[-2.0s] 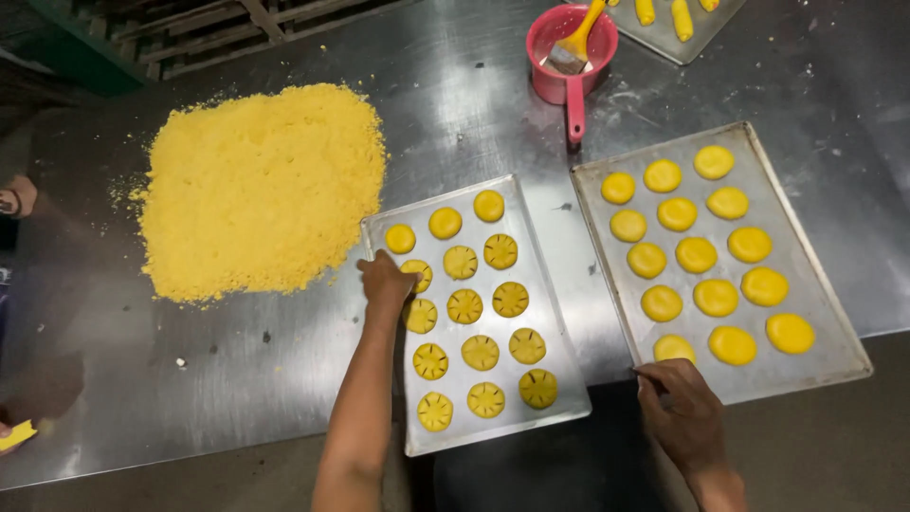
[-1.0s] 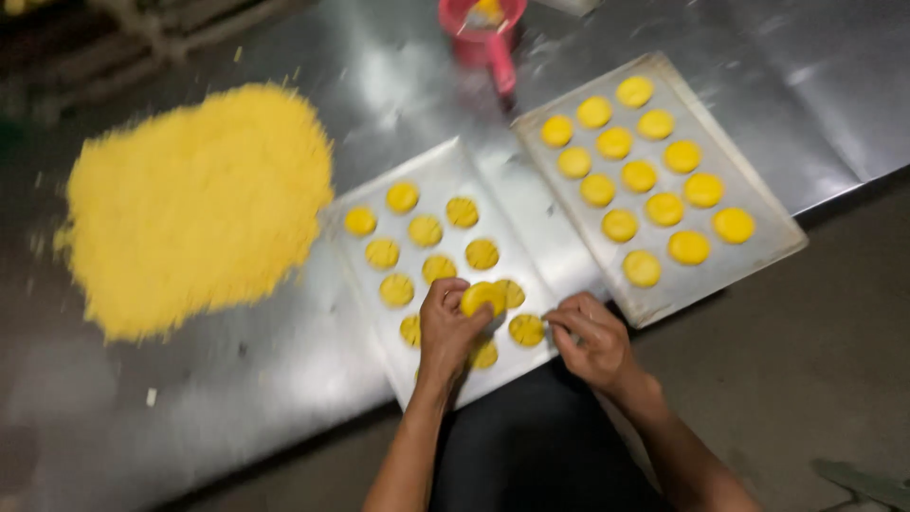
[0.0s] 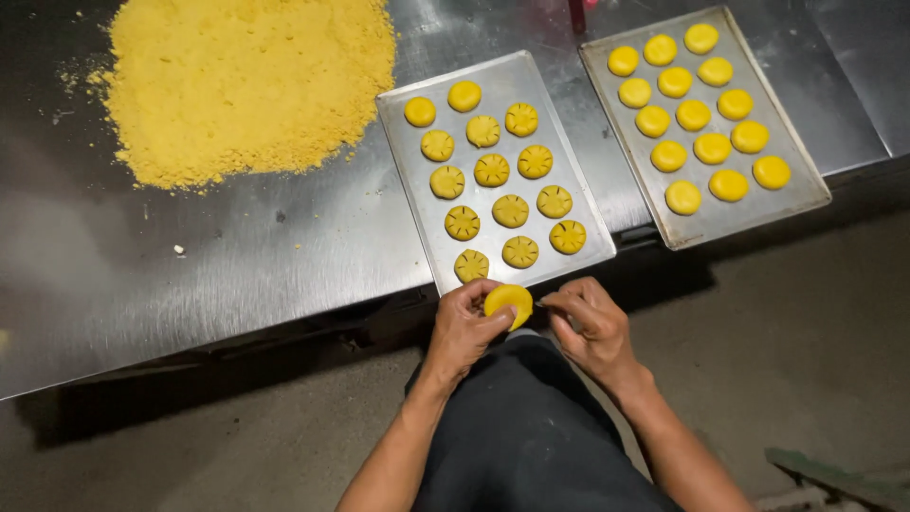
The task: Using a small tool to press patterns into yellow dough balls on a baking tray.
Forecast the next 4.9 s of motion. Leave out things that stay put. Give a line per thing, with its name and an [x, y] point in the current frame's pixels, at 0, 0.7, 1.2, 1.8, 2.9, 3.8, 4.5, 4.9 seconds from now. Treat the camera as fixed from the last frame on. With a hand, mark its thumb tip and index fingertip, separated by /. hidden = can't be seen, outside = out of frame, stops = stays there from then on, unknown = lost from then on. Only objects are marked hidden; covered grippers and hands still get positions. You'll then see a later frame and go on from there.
yellow dough ball: [508, 306] [526, 299] [531, 293] [534, 263] [499, 81] stops
yellow dough ball: [464, 95] [464, 95] [464, 95] [464, 95] [463, 110] [493, 274] [474, 303] [471, 312]
small thin metal tool: [540, 303] [548, 303] [564, 299] [585, 262] [660, 176] [513, 277] [500, 318] [496, 322]
left hand: [513, 314]/[511, 295] [529, 308]/[527, 289] [533, 293]/[531, 273] [539, 269]/[539, 252] [464, 119]/[441, 106] [501, 282]/[490, 251] [479, 313]/[479, 295] [478, 317]/[479, 296]
right hand: [555, 313]/[549, 300] [563, 314]/[555, 302] [581, 309]/[574, 295] [593, 273]/[590, 259] [661, 182]/[661, 168] [532, 281]/[519, 267] [519, 325]/[509, 312] [513, 329]/[504, 318]

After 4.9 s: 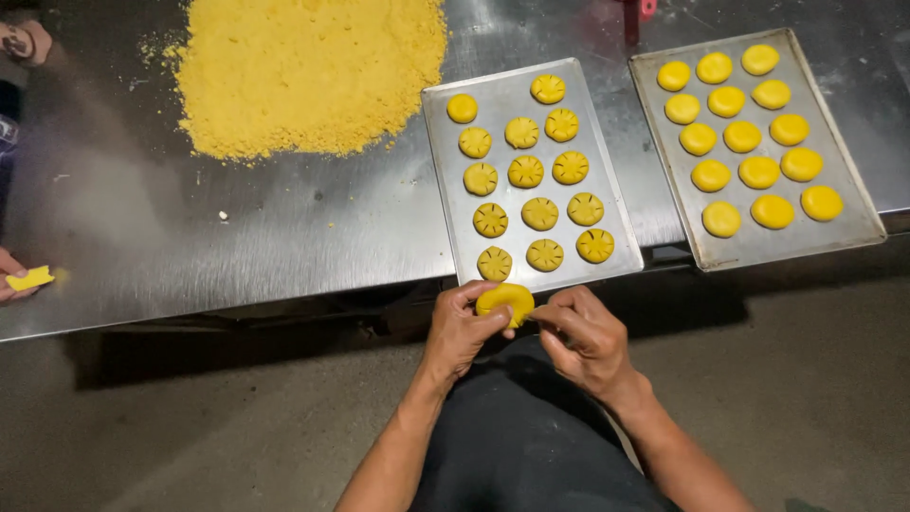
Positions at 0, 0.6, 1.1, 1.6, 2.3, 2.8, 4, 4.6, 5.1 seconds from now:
yellow dough ball: [505, 304] [498, 301] [503, 307] [516, 289] [516, 100] [508, 92] stops
yellow dough ball: [462, 108] [462, 108] [462, 108] [462, 108] [462, 108] [481, 122] [500, 312] [502, 304] [513, 310]
small thin metal tool: [529, 316] [538, 314] [535, 312] [547, 297] [684, 224] [689, 204] [524, 316] [540, 318] [534, 323]
left hand: [510, 311]/[513, 291] [506, 309]/[503, 288] [508, 313]/[508, 295] [515, 303]/[517, 277] [503, 115]/[491, 104] [481, 132]/[460, 123] [509, 316]/[508, 293] [508, 315]/[508, 296] [517, 315]/[518, 299]
right hand: [545, 326]/[538, 312] [553, 322]/[545, 310] [553, 322]/[545, 308] [562, 307]/[554, 295] [689, 229]/[692, 217] [695, 216]/[694, 198] [542, 326]/[531, 312] [556, 330]/[547, 316] [552, 334]/[543, 319]

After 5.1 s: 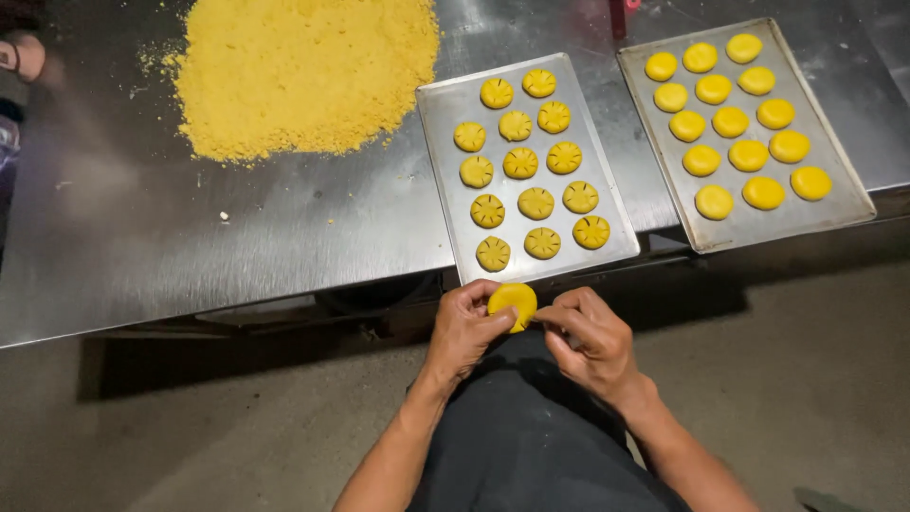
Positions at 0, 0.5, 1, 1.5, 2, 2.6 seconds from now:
yellow dough ball: [512, 306] [520, 306] [522, 298] [510, 261] [447, 133] [441, 129]
small thin metal tool: [533, 319] [548, 307] [551, 310] [592, 269] [681, 223] [664, 196]
left hand: [516, 311]/[517, 296] [523, 309]/[523, 295] [527, 300]/[527, 284] [513, 260]/[510, 248] [449, 132]/[442, 124] [440, 131]/[413, 122]
right hand: [552, 329]/[542, 314] [564, 316]/[555, 304] [571, 319]/[562, 305] [603, 277]/[599, 267] [688, 231]/[688, 217] [674, 208]/[669, 193]

